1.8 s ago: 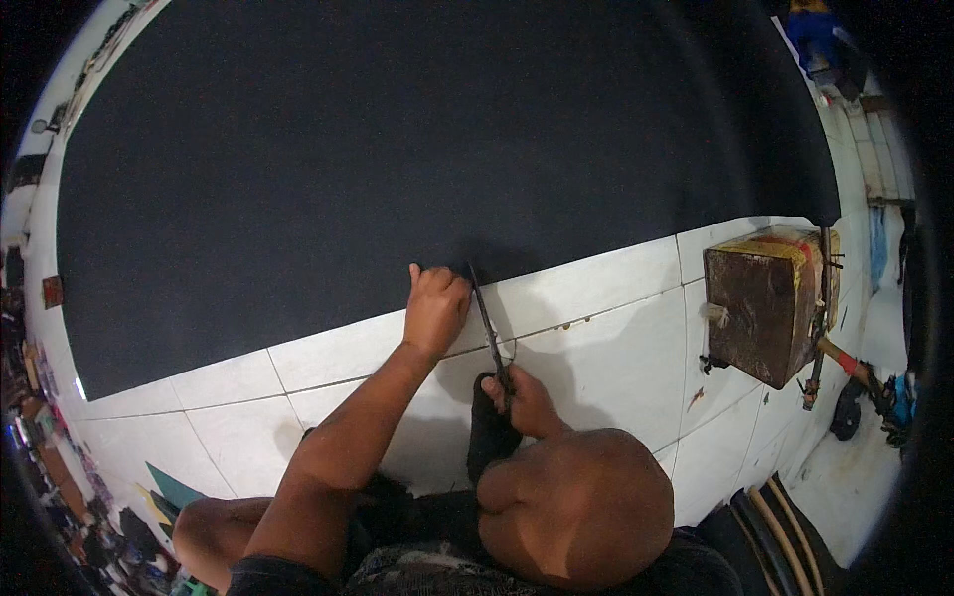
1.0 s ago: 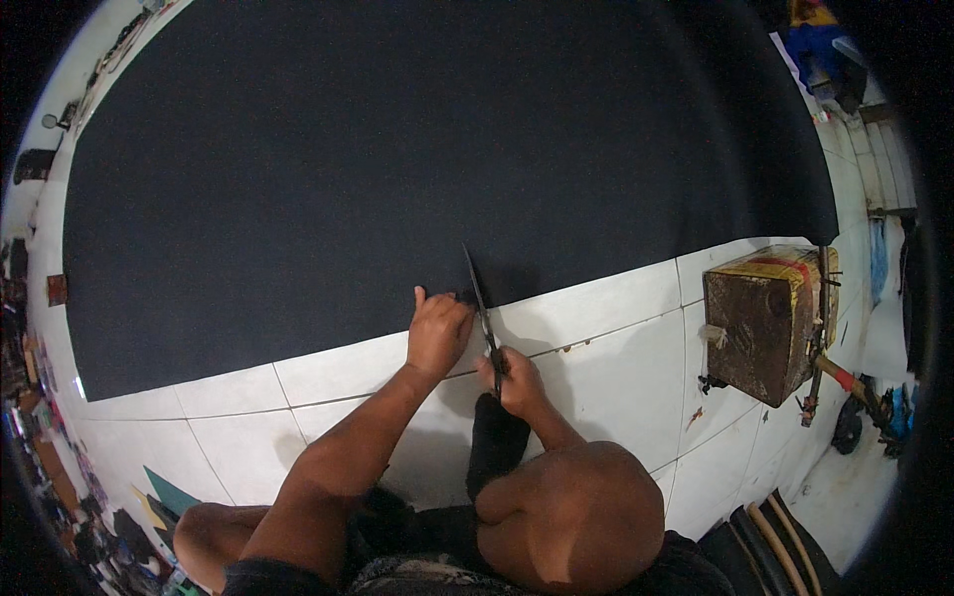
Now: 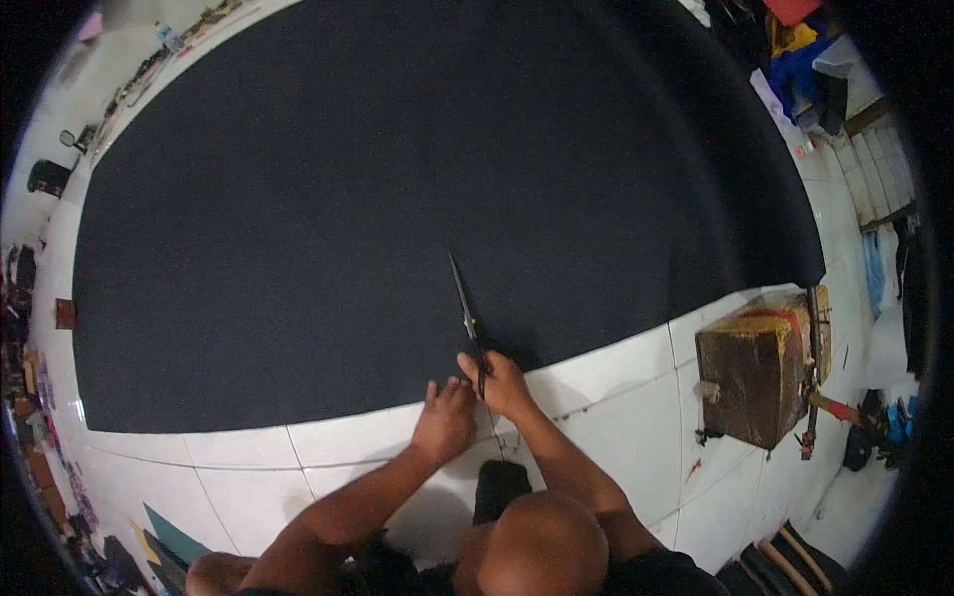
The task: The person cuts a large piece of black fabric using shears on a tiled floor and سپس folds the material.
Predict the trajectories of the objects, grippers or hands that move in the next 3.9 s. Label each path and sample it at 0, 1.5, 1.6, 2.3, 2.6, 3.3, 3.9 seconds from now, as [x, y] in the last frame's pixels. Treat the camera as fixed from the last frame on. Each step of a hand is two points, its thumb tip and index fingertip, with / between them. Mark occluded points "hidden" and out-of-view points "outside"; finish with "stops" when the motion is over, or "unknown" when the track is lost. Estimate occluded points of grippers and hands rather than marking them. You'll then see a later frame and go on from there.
black-handled tailor's shears: [470, 325] [430, 161] [428, 162] [416, 121] [419, 123] [403, 79] [394, 41]
left hand: [467, 419]/[470, 392] [472, 430]/[476, 397] [472, 431]/[476, 398] [428, 197]/[400, 166] [436, 197]/[406, 167] [437, 209]/[406, 179] [445, 222]/[416, 201]
right hand: [460, 358]/[476, 375] [418, 177]/[436, 203] [415, 177]/[435, 204] [403, 135]/[418, 162] [408, 138]/[422, 163] [393, 87]/[405, 113] [381, 51]/[396, 66]

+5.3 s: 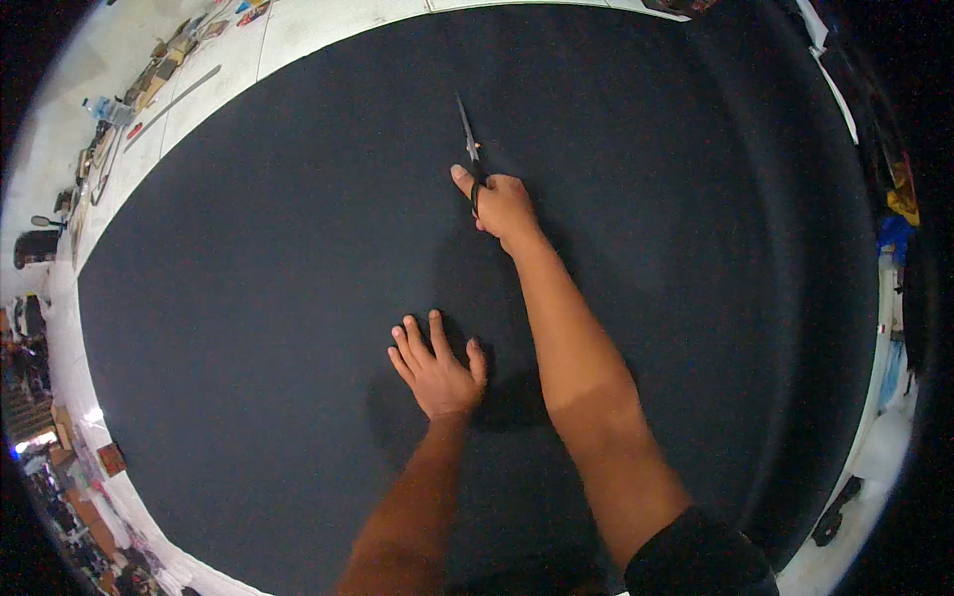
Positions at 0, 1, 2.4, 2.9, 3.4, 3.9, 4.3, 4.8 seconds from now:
black-handled tailor's shears: [473, 150] [446, 31] [643, 567] outside outside stops
large black fabric sheet on a roll: [656, 313] [656, 313] [656, 313] [656, 313] [656, 313] [732, 474] [827, 509] hidden
left hand: [468, 343]/[431, 315] [475, 349]/[438, 321] outside/[344, 593] outside outside outside outside unknown
right hand: [454, 175]/[479, 206] [432, 52]/[451, 78] [613, 568]/[629, 559] [596, 594]/[602, 592] [582, 581]/[598, 570] [675, 581]/[664, 572] outside unknown

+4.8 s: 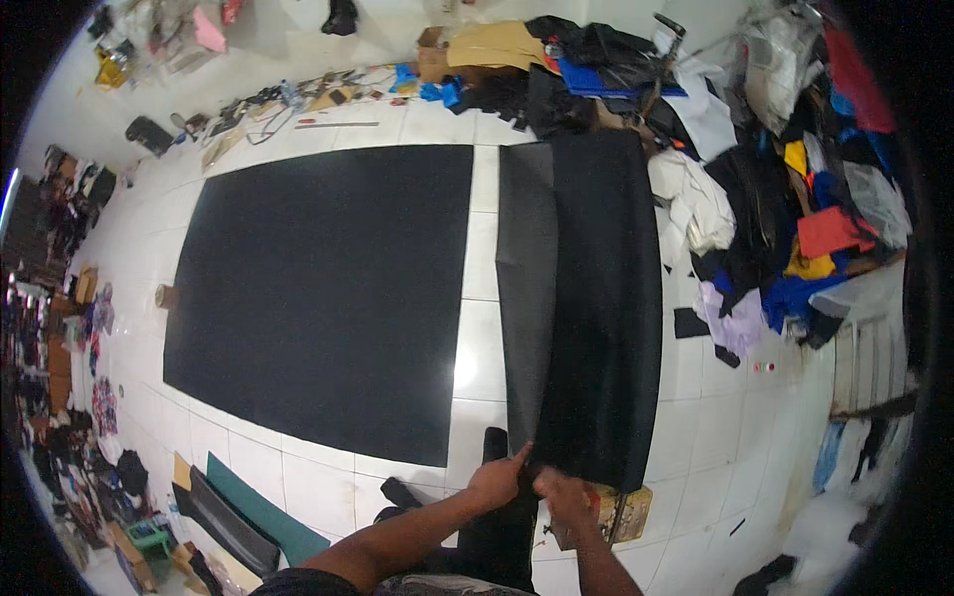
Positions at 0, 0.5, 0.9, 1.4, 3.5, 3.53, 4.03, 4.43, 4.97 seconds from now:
large black fabric sheet on a roll: [574, 305] [559, 280] [490, 229] [396, 242] [101, 237] [102, 235] [151, 277] [189, 294] [180, 295]
left hand: [515, 479]/[529, 440] [364, 480]/[361, 468] [280, 588]/[282, 588] [209, 519]/[215, 522] [129, 215]/[133, 215] [128, 219]/[132, 218] [132, 238]/[136, 234] [178, 258]/[182, 258] [187, 273]/[191, 272]
right hand: [533, 484]/[540, 466] [552, 370]/[549, 383] [514, 356]/[513, 359] [394, 385]/[413, 389] [89, 275]/[88, 281] [88, 277]/[87, 283] [108, 316]/[107, 319] [150, 335]/[151, 335] [160, 337]/[160, 338]

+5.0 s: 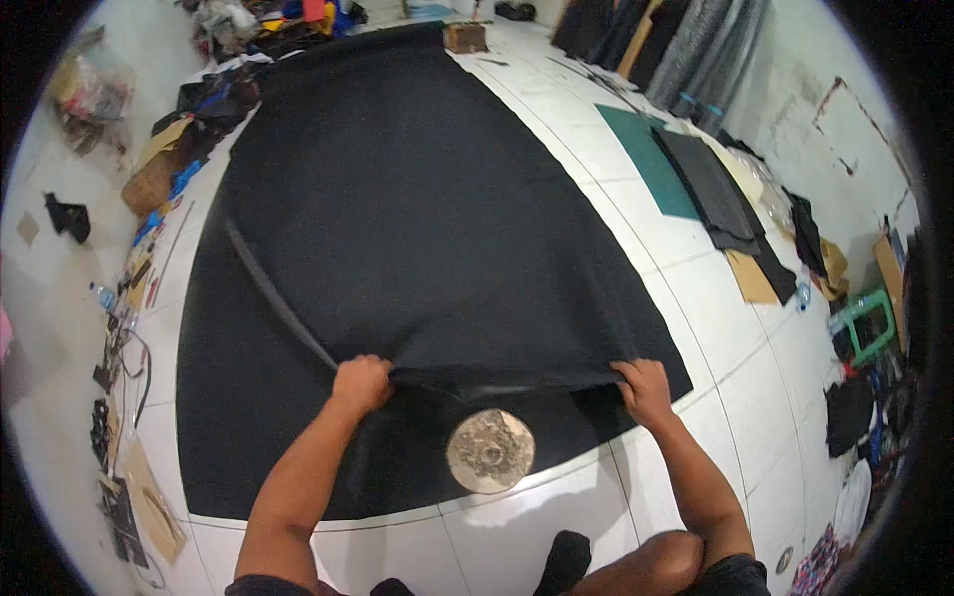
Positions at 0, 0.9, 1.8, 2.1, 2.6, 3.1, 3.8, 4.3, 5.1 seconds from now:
large black fabric sheet on a roll: [432, 209] [366, 247] [352, 297] [373, 279] [360, 271] [355, 268] [357, 264] [369, 273] [407, 303]
worn red metal can: [489, 448] [489, 448] [489, 448] [489, 448] [489, 448] [489, 448] [489, 448] [489, 448] [500, 483]
left hand: [394, 388]/[388, 372] [347, 402]/[342, 397] [364, 535]/[340, 529] [340, 408]/[307, 394] [224, 388]/[228, 396] [262, 501]/[250, 498] [264, 481]/[256, 479] [264, 481]/[266, 479] [314, 475]/[327, 482]
right hand: [624, 385]/[622, 367] [688, 383]/[685, 373] [728, 365]/[729, 348] [719, 392]/[716, 371] [665, 428]/[660, 411] [671, 387]/[670, 366] [661, 386]/[655, 369] [620, 418]/[627, 388] [504, 511]/[512, 490]

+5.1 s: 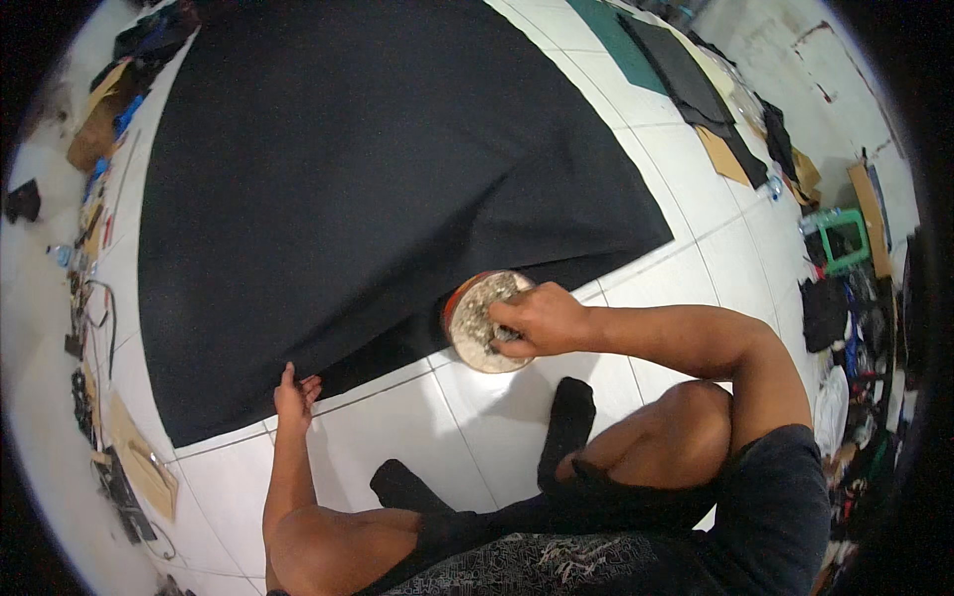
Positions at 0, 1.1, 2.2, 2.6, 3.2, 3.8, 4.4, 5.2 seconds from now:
large black fabric sheet on a roll: [365, 156] [436, 130] [411, 152] [463, 145] [466, 148] [463, 146] [459, 157] [385, 219]
worn red metal can: [489, 319] [517, 399] stops
left hand: [286, 363]/[302, 370] [260, 393]/[274, 396] [265, 405]/[266, 400] [268, 409]/[277, 409] [269, 409]/[278, 408] [270, 411]/[277, 412] [272, 409]/[282, 411] [293, 402]/[298, 411]
right hand: [500, 344]/[505, 318] [652, 232]/[648, 251] [677, 254]/[674, 257] [671, 238]/[672, 241] [657, 227]/[667, 239] [659, 227]/[664, 228] [662, 226]/[664, 230] [570, 308]/[557, 294]

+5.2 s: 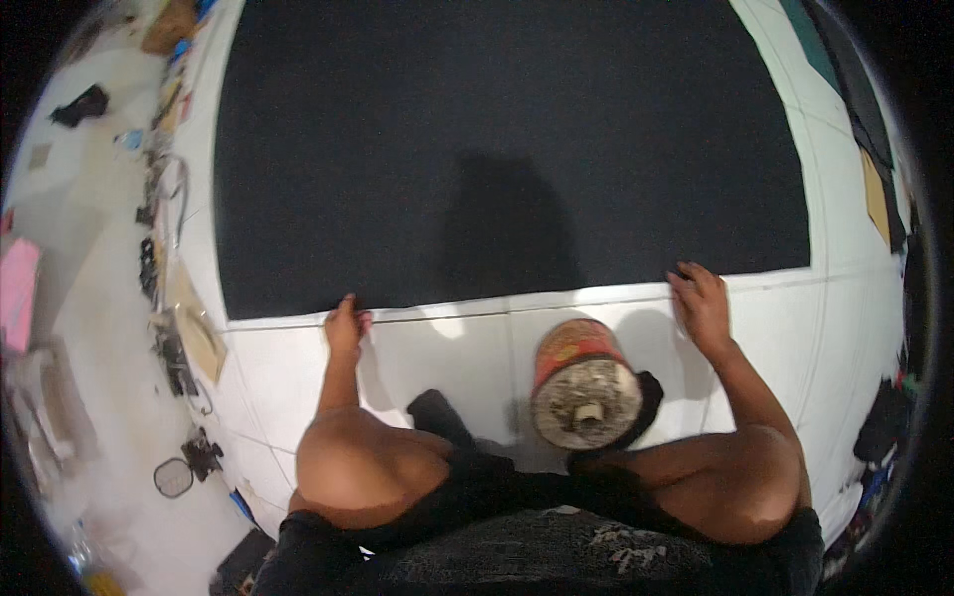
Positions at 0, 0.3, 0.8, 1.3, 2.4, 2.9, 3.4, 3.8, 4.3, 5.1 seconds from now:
large black fabric sheet on a roll: [499, 119] [435, 116] [402, 93] [444, 21] outside stops
worn red metal can: [584, 387] [584, 387] [591, 380] [576, 255] [568, 235] stops
left hand: [352, 297]/[356, 307] [326, 305]/[330, 308] [337, 295]/[338, 300] [321, 296]/[322, 312] [357, 535]/[352, 513] unknown
right hand: [682, 296]/[675, 275] [689, 295]/[681, 273] [612, 417]/[615, 382] [585, 268]/[618, 252] [836, 547]/[830, 542] unknown

